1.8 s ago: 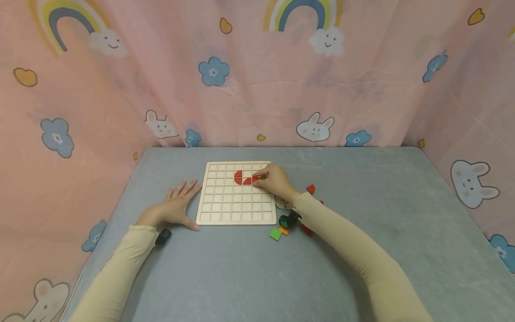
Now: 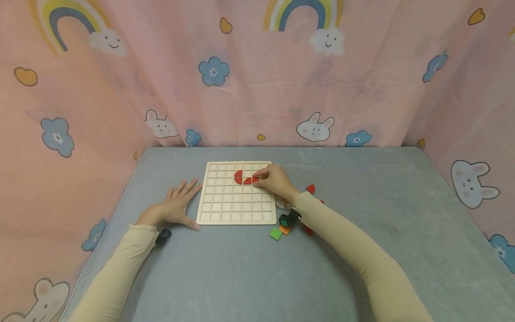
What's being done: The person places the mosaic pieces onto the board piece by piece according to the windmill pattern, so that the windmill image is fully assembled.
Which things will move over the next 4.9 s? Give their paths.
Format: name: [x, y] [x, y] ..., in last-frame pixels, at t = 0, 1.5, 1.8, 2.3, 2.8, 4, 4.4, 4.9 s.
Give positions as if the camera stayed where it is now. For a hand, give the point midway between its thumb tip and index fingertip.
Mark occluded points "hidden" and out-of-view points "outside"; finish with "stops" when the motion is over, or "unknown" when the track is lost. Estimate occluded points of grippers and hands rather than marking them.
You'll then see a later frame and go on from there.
right hand: [260, 180] [315, 182] [317, 186] [317, 188] stops

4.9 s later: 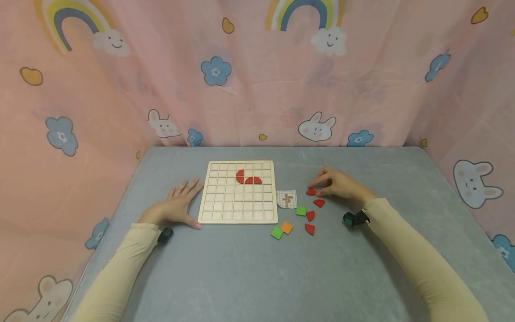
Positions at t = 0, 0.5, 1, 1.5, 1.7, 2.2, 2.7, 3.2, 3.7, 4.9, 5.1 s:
red quarter-circle mosaic piece: [311, 191] [311, 190] [310, 190] [301, 187] [296, 185] [274, 185] [253, 189] [241, 187] [232, 189] stops
right hand: [318, 190] [320, 190] [318, 190] [309, 187] [303, 186] [282, 187] [261, 189] [249, 188] [241, 190] stops

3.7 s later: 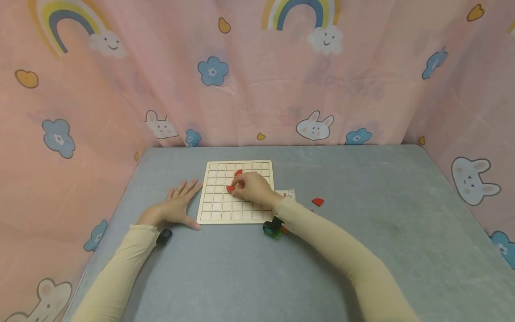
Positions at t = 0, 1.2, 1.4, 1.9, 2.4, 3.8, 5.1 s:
right hand: [239, 190] [237, 189] [237, 189] [237, 188] [237, 188] [245, 187] [308, 206]

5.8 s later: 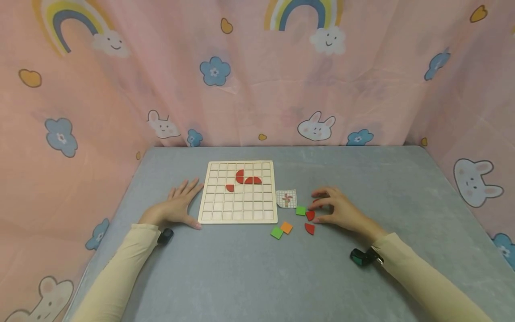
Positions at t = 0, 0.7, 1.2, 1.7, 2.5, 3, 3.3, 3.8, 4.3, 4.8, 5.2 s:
red quarter-circle mosaic piece: [311, 216] [310, 216] [310, 215] [307, 209] [287, 201] [271, 199] [265, 194] [257, 187] [250, 185] [246, 184] [241, 188]
right hand: [318, 216] [317, 217] [316, 215] [313, 210] [293, 202] [279, 199] [272, 194] [264, 187] [258, 185] [253, 184] [247, 187]

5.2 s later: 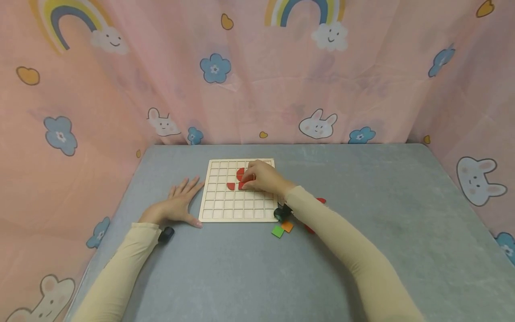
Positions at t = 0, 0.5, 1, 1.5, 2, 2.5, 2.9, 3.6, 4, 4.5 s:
right hand: [248, 186] [246, 187] [245, 188] [244, 189] [244, 189] [244, 188] [248, 185] [289, 193] [315, 200] [326, 201]

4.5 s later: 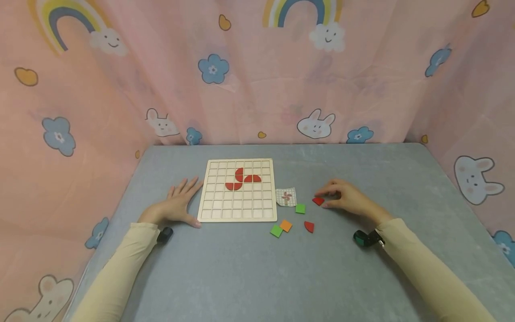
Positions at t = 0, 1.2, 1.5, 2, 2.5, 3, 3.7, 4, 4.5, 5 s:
red quarter-circle mosaic piece: [318, 200] [319, 201] [319, 201] [314, 198] [303, 194] [289, 192] [266, 189] [256, 187] [247, 186] [247, 186]
right hand: [325, 201] [323, 201] [323, 201] [318, 198] [308, 195] [294, 195] [271, 192] [261, 189] [252, 188] [252, 187]

